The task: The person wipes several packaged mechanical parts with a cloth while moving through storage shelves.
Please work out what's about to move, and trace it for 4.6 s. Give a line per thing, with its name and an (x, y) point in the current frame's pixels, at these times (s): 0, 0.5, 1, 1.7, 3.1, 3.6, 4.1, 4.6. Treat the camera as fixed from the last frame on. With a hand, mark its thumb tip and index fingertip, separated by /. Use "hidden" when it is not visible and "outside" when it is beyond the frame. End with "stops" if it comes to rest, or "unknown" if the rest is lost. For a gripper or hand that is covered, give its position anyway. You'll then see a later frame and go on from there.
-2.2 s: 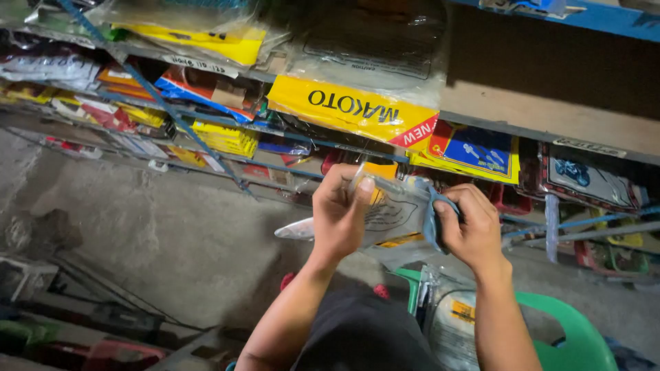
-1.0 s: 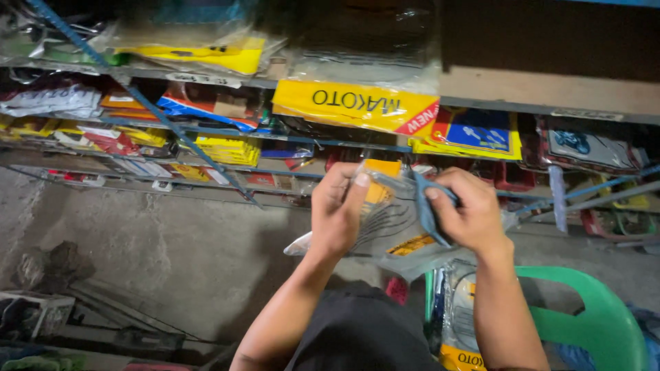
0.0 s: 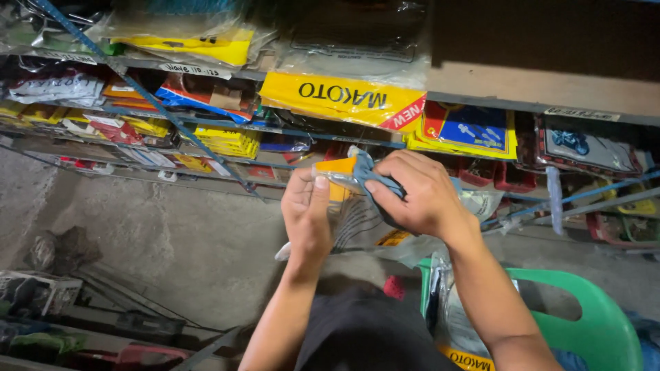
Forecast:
clear Makoto cable packet with orange header: (361, 214) (330, 207) (359, 195) (387, 206) (348, 203) (309, 197) (317, 197) (327, 189)
blue cloth: (373, 180) (416, 198) (402, 197) (463, 185) (367, 191) (379, 196) (496, 151) (336, 187)
left hand: (317, 173)/(325, 174) (258, 163)/(267, 165) (371, 201)/(362, 160) (364, 198)/(361, 193) (358, 178)/(365, 180) (271, 157)/(288, 162) (257, 171)/(282, 173) (289, 182)/(305, 184)
right hand: (367, 179)/(377, 176) (413, 189)/(417, 186) (409, 199)/(411, 197) (486, 173)/(469, 179) (364, 166)/(367, 154) (375, 170)/(385, 172) (536, 156)/(565, 136) (332, 201)/(348, 152)

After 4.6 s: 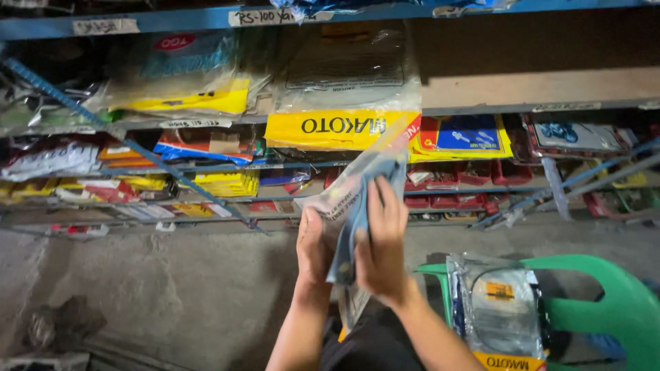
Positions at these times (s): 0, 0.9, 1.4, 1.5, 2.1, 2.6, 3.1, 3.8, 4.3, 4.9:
clear Makoto cable packet with orange header: (345, 216) (441, 204) (466, 219) (453, 222) (451, 204) (488, 190) (476, 194) (421, 205) (464, 211) (456, 191)
blue cloth: (361, 216) (441, 199) (455, 185) (451, 181) (430, 191) (481, 196) (474, 188) (422, 184) (445, 171) (433, 200)
left hand: (308, 215)/(323, 214) (424, 237)/(440, 191) (407, 223)/(425, 212) (394, 226)/(400, 206) (378, 186)/(420, 177) (440, 207)/(466, 172) (443, 209)/(475, 162) (407, 224)/(434, 174) (429, 197)/(434, 165) (422, 186)/(434, 154)
right hand: (359, 231)/(367, 181) (439, 206)/(455, 171) (438, 212)/(446, 169) (433, 202)/(448, 160) (418, 201)/(449, 163) (446, 207)/(519, 165) (449, 192)/(481, 156) (403, 200)/(424, 166) (434, 195)/(438, 160) (439, 203)/(443, 170)

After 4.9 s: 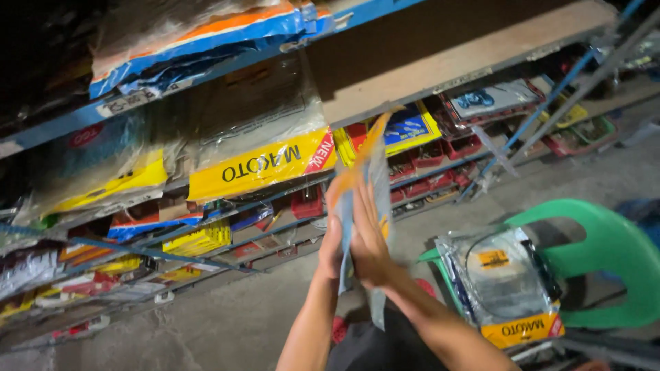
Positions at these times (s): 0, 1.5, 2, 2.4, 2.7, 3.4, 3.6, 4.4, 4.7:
clear Makoto cable packet with orange header: (366, 206) (429, 186) (443, 200) (412, 219) (410, 219) (413, 215) (387, 227) (369, 239) (367, 245)
blue cloth: (346, 222) hidden (492, 220) (545, 199) (596, 206) (357, 202) (379, 177) (383, 191) (391, 183)
left hand: (333, 212)/(342, 176) (441, 260)/(403, 179) (372, 239)/(364, 220) (348, 267)/(342, 233) (371, 280)/(341, 237) (379, 274)/(365, 245) (372, 289)/(346, 241) (340, 267)/(320, 245) (337, 253)/(335, 260)
right hand: (351, 223)/(349, 190) (437, 202)/(432, 193) (514, 207)/(501, 191) (561, 190)/(550, 183) outside/(643, 185) (363, 243)/(349, 203) (374, 214)/(363, 180) (379, 186)/(384, 194) (401, 162)/(391, 172)

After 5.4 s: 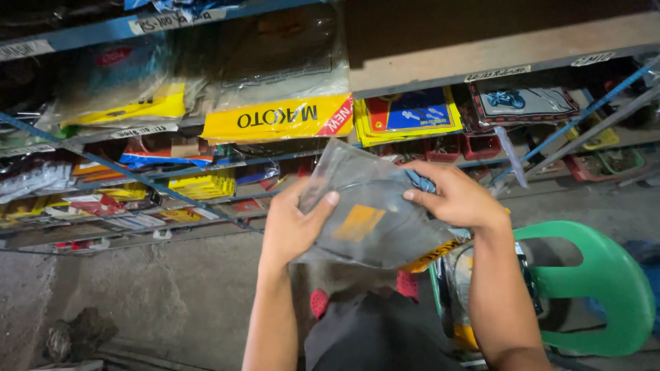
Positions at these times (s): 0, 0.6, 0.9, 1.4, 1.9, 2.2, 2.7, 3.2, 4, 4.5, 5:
clear Makoto cable packet with orange header: (373, 211) (376, 207) (352, 208) (342, 207) (353, 197) (367, 204) (365, 172) (416, 152) (437, 156) (380, 159) (379, 172)
blue cloth: (421, 182) (369, 170) (396, 165) (394, 162) (363, 173) (407, 112) (396, 149) (380, 157) (441, 111) (370, 160) (346, 165)
left hand: (332, 200)/(328, 187) (340, 177)/(348, 176) (293, 179)/(303, 184) (253, 174)/(269, 183) (358, 198)/(345, 172) (336, 197)/(336, 189) (325, 185)/(333, 183) (367, 189)/(374, 162) (366, 170)/(391, 137) (297, 169)/(345, 138) (307, 165)/(331, 127)
right hand: (408, 200)/(398, 179) (388, 151)/(377, 148) (416, 144)/(407, 149) (381, 157)/(386, 153) (357, 161)/(374, 165) (429, 93)/(423, 102) (403, 194)/(415, 156) (368, 191)/(373, 156) (418, 158)/(432, 110) (351, 201)/(354, 156) (331, 205)/(334, 162)

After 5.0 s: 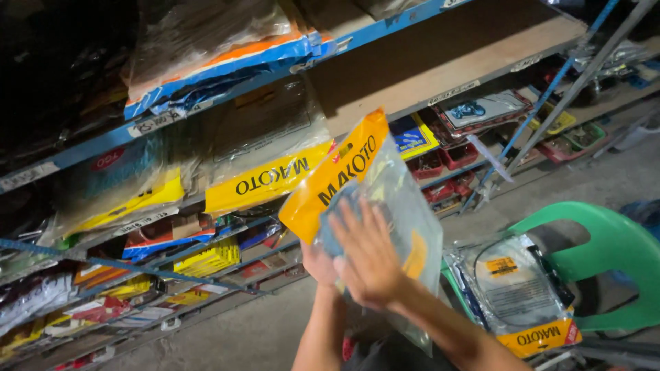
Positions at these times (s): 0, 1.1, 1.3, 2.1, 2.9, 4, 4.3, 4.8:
clear Makoto cable packet with orange header: (373, 216) (405, 202) (399, 217) (355, 246) (379, 244) (405, 232) (399, 215) (391, 205)
blue cloth: (340, 216) (387, 171) (405, 156) (344, 187) (399, 170) (402, 160) (393, 173) (384, 168)
left hand: (305, 226)/(318, 185) (414, 233)/(395, 163) (385, 240)/(391, 193) (326, 217)/(349, 191) (362, 261)/(375, 209) (378, 242)/(390, 178) (374, 224)/(374, 189) (366, 211)/(371, 178)
right hand: (336, 259)/(329, 217) (400, 188)/(392, 146) (406, 182)/(391, 143) (349, 218)/(345, 177) (394, 204)/(395, 177) (405, 191)/(390, 151) (395, 222)/(382, 169) (395, 218)/(375, 162)

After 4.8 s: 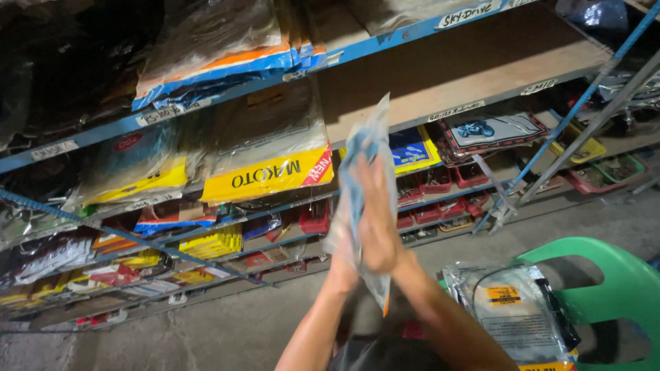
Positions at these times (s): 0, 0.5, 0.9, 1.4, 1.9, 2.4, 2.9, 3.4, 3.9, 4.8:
clear Makoto cable packet with orange header: (366, 206) (374, 229) (378, 243) (384, 228) (396, 191) (401, 191) (409, 197) (407, 182) (409, 195) (382, 202)
blue cloth: (358, 170) (363, 177) (356, 196) (371, 206) (386, 219) (391, 199) (402, 203) (388, 214) (385, 207) (381, 206)
left hand: (344, 210)/(353, 179) (357, 229)/(355, 188) (337, 209)/(361, 185) (336, 226)/(362, 183) (373, 250)/(386, 204) (379, 249)/(360, 178) (375, 257)/(372, 182) (373, 242)/(385, 188) (369, 245)/(389, 188) (344, 203)/(357, 200)
right hand: (364, 218)/(351, 163) (375, 213)/(360, 159) (379, 214)/(371, 163) (367, 252)/(364, 207) (379, 242)/(387, 195) (386, 217)/(383, 193) (397, 201)/(396, 176) (383, 233)/(390, 185) (380, 243)/(376, 189) (384, 234)/(378, 187)

